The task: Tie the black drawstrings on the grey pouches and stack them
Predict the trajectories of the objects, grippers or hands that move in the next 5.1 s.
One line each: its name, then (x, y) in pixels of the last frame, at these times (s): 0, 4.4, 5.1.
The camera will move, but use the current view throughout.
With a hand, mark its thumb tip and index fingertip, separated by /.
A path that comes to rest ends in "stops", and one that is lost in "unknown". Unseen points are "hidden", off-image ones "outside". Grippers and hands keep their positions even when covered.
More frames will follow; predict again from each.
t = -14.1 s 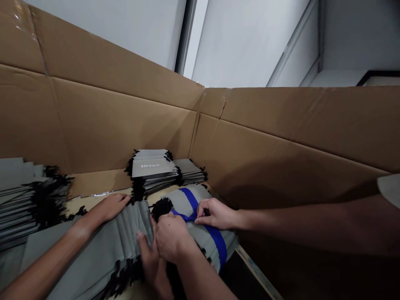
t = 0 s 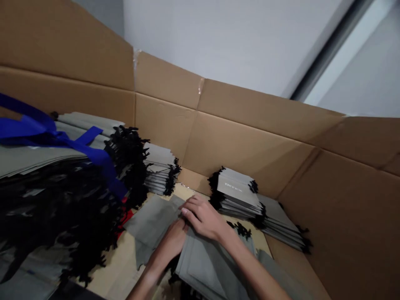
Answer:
bunch of grey pouches with black drawstrings: (214, 262) (229, 249) (235, 243)
right hand: (182, 209)/(179, 215) (268, 247)/(260, 236) (297, 265)/(287, 249)

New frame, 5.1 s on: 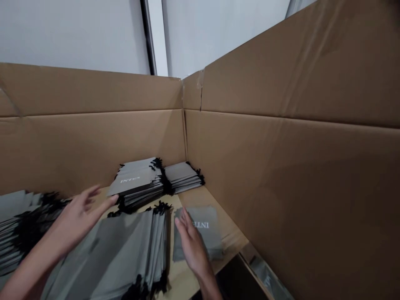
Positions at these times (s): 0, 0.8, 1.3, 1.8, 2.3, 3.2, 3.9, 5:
left hand: (117, 194)/(105, 189) (187, 177)/(187, 174) (186, 176)/(186, 173) (185, 173)/(184, 170) (184, 176)/(184, 173) (186, 175)/(186, 171) (184, 169)/(183, 165) (183, 175)/(184, 172)
right hand: (176, 219)/(180, 207) (188, 183)/(184, 178) (192, 183)/(187, 180) (193, 183)/(186, 180) (192, 183)/(187, 176) (190, 185)/(186, 176) stops

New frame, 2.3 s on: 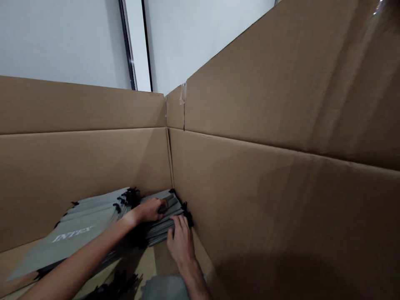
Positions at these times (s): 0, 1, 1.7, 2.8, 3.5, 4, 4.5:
grey pouch with black drawstrings: (159, 200) (160, 199) (161, 199) (159, 200) (159, 200) (162, 199) (151, 163)
left hand: (165, 215)/(166, 210) (168, 213)/(169, 207) (166, 204)/(166, 199) (163, 216)/(165, 210) (165, 213)/(168, 208) (164, 203)/(167, 196) (138, 165)/(141, 158)
right hand: (174, 230)/(168, 218) (170, 234)/(166, 218) (167, 232)/(167, 216) (169, 230)/(168, 215) (168, 232)/(168, 215) (167, 232)/(168, 216) (159, 233)/(164, 215)

